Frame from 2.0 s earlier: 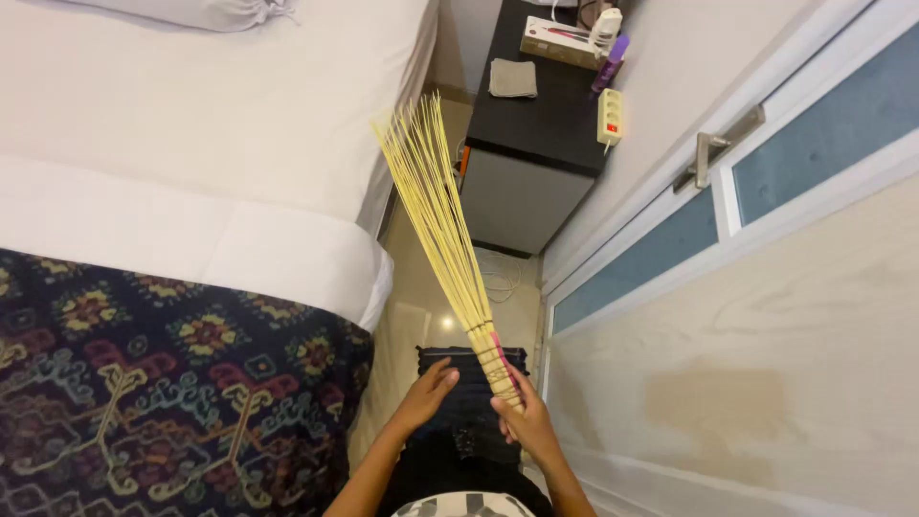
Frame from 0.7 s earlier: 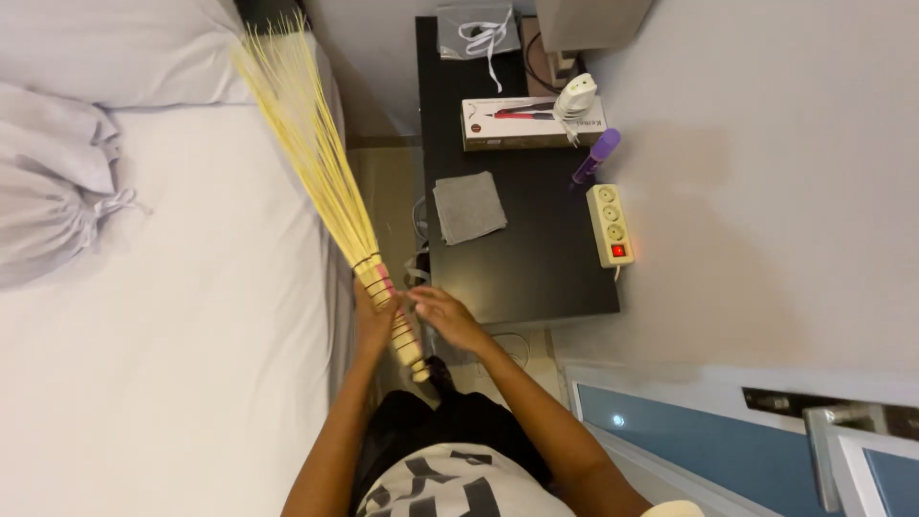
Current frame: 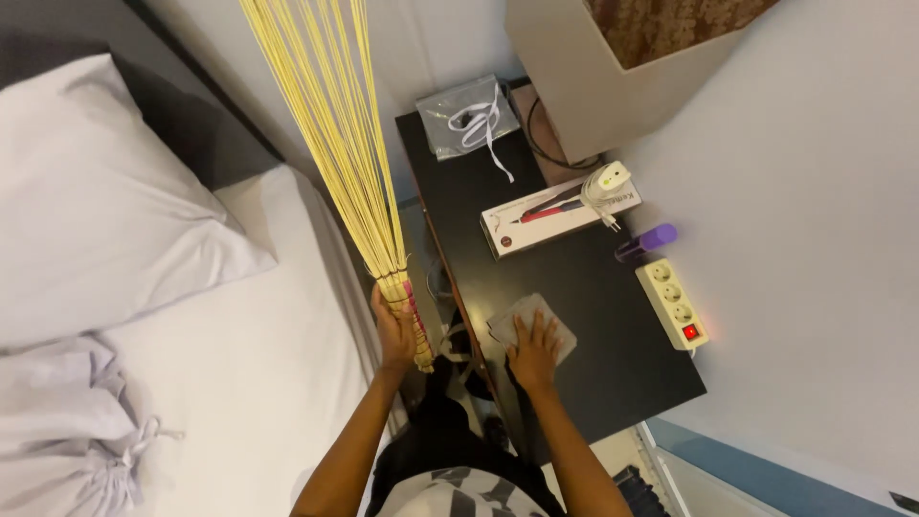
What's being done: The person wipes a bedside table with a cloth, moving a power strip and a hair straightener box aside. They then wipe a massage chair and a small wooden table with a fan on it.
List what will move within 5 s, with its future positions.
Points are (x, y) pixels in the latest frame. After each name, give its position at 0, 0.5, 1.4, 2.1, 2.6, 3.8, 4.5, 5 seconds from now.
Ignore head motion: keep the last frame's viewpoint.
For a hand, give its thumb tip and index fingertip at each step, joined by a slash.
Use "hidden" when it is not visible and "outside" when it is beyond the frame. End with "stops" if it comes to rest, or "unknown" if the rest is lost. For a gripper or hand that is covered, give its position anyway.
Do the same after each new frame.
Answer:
yellow stick broom: (368, 215) (358, 68) (412, 52) (350, 74) stops
gray cloth: (533, 329) (536, 320) (540, 317) (527, 321) (557, 291) (597, 379) (617, 328) (666, 373)
cream power strip: (672, 303) (672, 303) (672, 303) (672, 303) (672, 303) (682, 304) (687, 310) (700, 312)
left hand: (408, 305)/(380, 281) (412, 120)/(390, 99) (437, 88)/(403, 55) (493, 264)/(525, 271) (480, 304)/(515, 291) (647, 319)/(687, 300) (662, 300)/(705, 298) (679, 298)/(712, 298)
right hand: (508, 346)/(517, 316) (511, 331)/(523, 303) (517, 304)/(538, 292) (508, 309)/(530, 299) (546, 285)/(563, 268) (572, 366)/(600, 354) (600, 312)/(622, 302) (651, 354)/(683, 355)

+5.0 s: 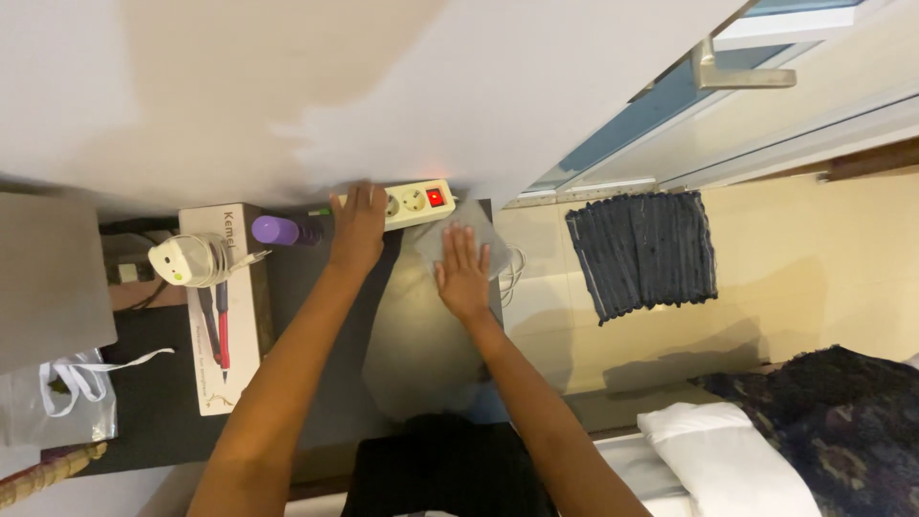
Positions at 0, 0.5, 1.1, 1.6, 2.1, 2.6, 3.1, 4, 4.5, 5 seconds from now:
gray cloth: (462, 246) (453, 336) (422, 340) (424, 337) (481, 225) (381, 328) (385, 329) (325, 280) (386, 365) (435, 289)
purple spray bottle: (283, 231) (283, 231) (283, 231) (283, 231) (283, 231) (283, 231) (288, 220) (217, 380) (289, 212) (292, 205)
left hand: (375, 221)/(381, 194) (371, 227)/(374, 201) (407, 227)/(422, 205) (403, 222)/(418, 211) (396, 330)/(387, 303) (358, 412)/(347, 383) (298, 244)/(262, 199) (213, 401)/(179, 373) (295, 229)/(276, 201) (295, 221)/(271, 180)
right hand: (437, 261)/(445, 229) (453, 357)/(430, 338) (424, 363)/(400, 348) (425, 363)/(401, 348) (471, 256)/(470, 224) (374, 359)/(352, 342) (361, 370)/(356, 340) (313, 313)/(299, 282) (373, 404)/(358, 376) (409, 322)/(408, 293)

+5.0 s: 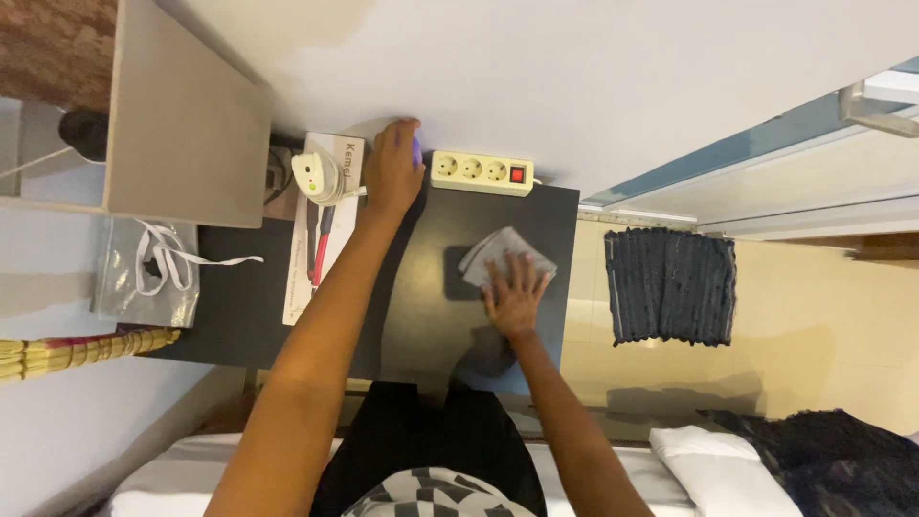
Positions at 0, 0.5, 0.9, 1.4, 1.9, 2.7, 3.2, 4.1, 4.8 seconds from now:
gray cloth: (507, 264) (396, 321) (482, 251) (426, 305) stops
white extension socket with coiled cord: (316, 177) (316, 177) (316, 177) (316, 177) (315, 186) (543, 231) (532, 247) stops
hair straightener box: (322, 230) (322, 230) (322, 230) (322, 230) (322, 230) (322, 230) (322, 230) (316, 304) (317, 350)
left hand: (419, 167)/(416, 123) (382, 355)/(386, 332) (277, 339)/(246, 328) (350, 327)/(294, 282) (346, 337)/(299, 290) (372, 318)/(340, 279) (354, 306)/(294, 272) (343, 355)/(296, 336) (287, 387)/(293, 388)
right hand: (481, 287)/(486, 260) (398, 353)/(381, 328) (457, 274)/(460, 247) (376, 289)/(395, 256) (301, 205)/(327, 163) (506, 237)/(549, 231) (509, 257)/(551, 234) (344, 326)/(371, 288) (336, 338)/(351, 308)

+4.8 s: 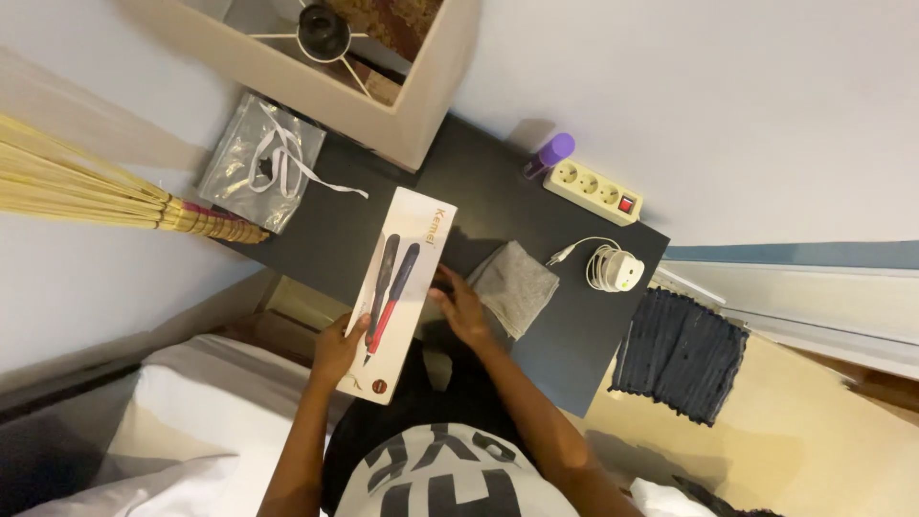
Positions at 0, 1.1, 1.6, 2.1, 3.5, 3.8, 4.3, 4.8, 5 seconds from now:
gray cloth: (514, 287) (406, 297) (466, 303) (473, 314) (448, 342) (329, 287) (346, 202) (422, 330) (502, 355)
hair straightener box: (396, 294) (319, 337) (400, 275) (448, 204) (432, 194) stops
left hand: (368, 318)/(363, 321) (291, 363)/(297, 378) (371, 290)/(363, 301) (422, 219)/(405, 238) (356, 280)/(362, 267) (279, 316)/(282, 300) (275, 310)/(282, 293) (394, 298)/(412, 259) (404, 283)/(427, 255)
right hand: (429, 289)/(444, 266) (407, 319)/(384, 309) (442, 327)/(429, 305) (450, 339)/(438, 317) (436, 360)/(422, 350) (329, 307)/(308, 292) (330, 228)/(324, 196) (413, 356)/(400, 344) (496, 359)/(483, 352)

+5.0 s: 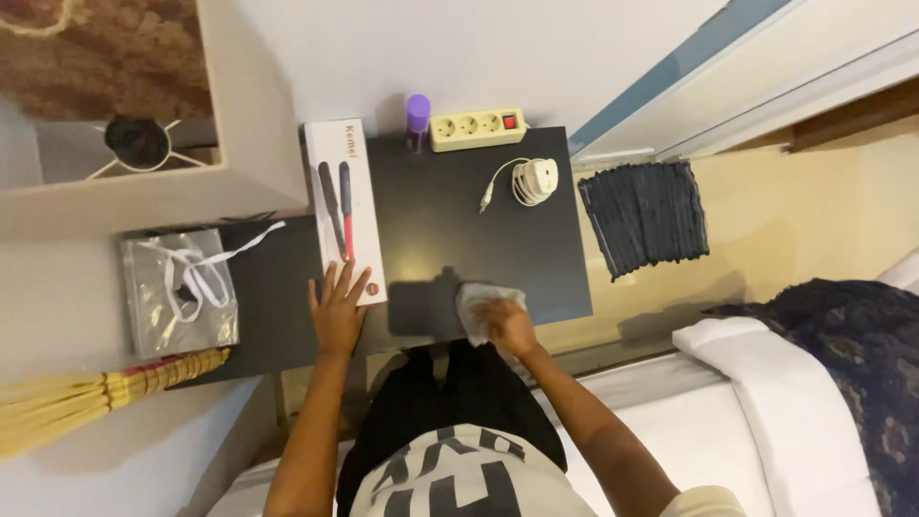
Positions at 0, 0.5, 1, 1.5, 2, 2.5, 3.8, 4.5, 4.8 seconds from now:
gray cloth: (490, 310) (554, 236) (547, 233) (516, 258) (402, 204) (376, 181) (477, 285) (566, 138) (544, 262)
white extension socket with coiled cord: (534, 181) (534, 181) (522, 182) (489, 203) (342, 164) (316, 129) (329, 131) stops
left hand: (369, 307)/(371, 272) (457, 247)/(461, 219) (524, 209)/(503, 183) (495, 226)/(473, 205) (358, 188)/(334, 174) (343, 161)/(307, 154) (448, 301)/(449, 253) (484, 297)/(451, 265) (485, 294)/(451, 264)
right hand: (486, 316)/(473, 318) (542, 218)/(560, 169) (531, 212)/(538, 170) (496, 232)/(498, 197) (360, 187)/(355, 148) (345, 152)/(350, 120) (473, 289)/(466, 266) (567, 167)/(558, 136) (549, 273)/(532, 264)

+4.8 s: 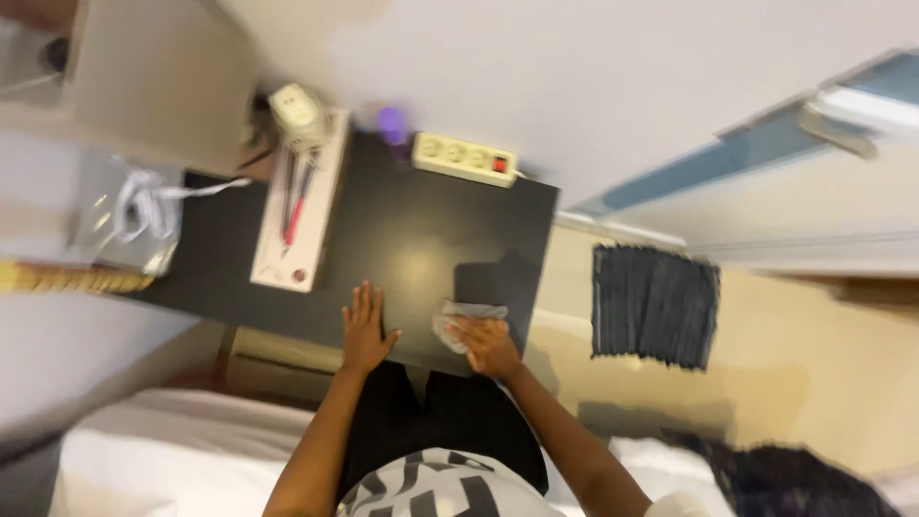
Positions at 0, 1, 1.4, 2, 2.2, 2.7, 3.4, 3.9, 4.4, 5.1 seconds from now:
gray cloth: (468, 325) (218, 321) (508, 336) (519, 374) (603, 409) (730, 403) outside outside outside outside
left hand: (401, 332)/(378, 290) (173, 371)/(170, 346) (310, 368)/(332, 368) (386, 351)/(397, 304) (403, 335)/(402, 297) (630, 376)/(641, 350) (808, 415)/(824, 411) outside outside outside
right hand: (469, 337)/(456, 322) (239, 344)/(203, 332) (484, 353)/(487, 327) (511, 388)/(521, 368) (598, 419)/(615, 406) (742, 417)/(747, 395) outside outside outside outside

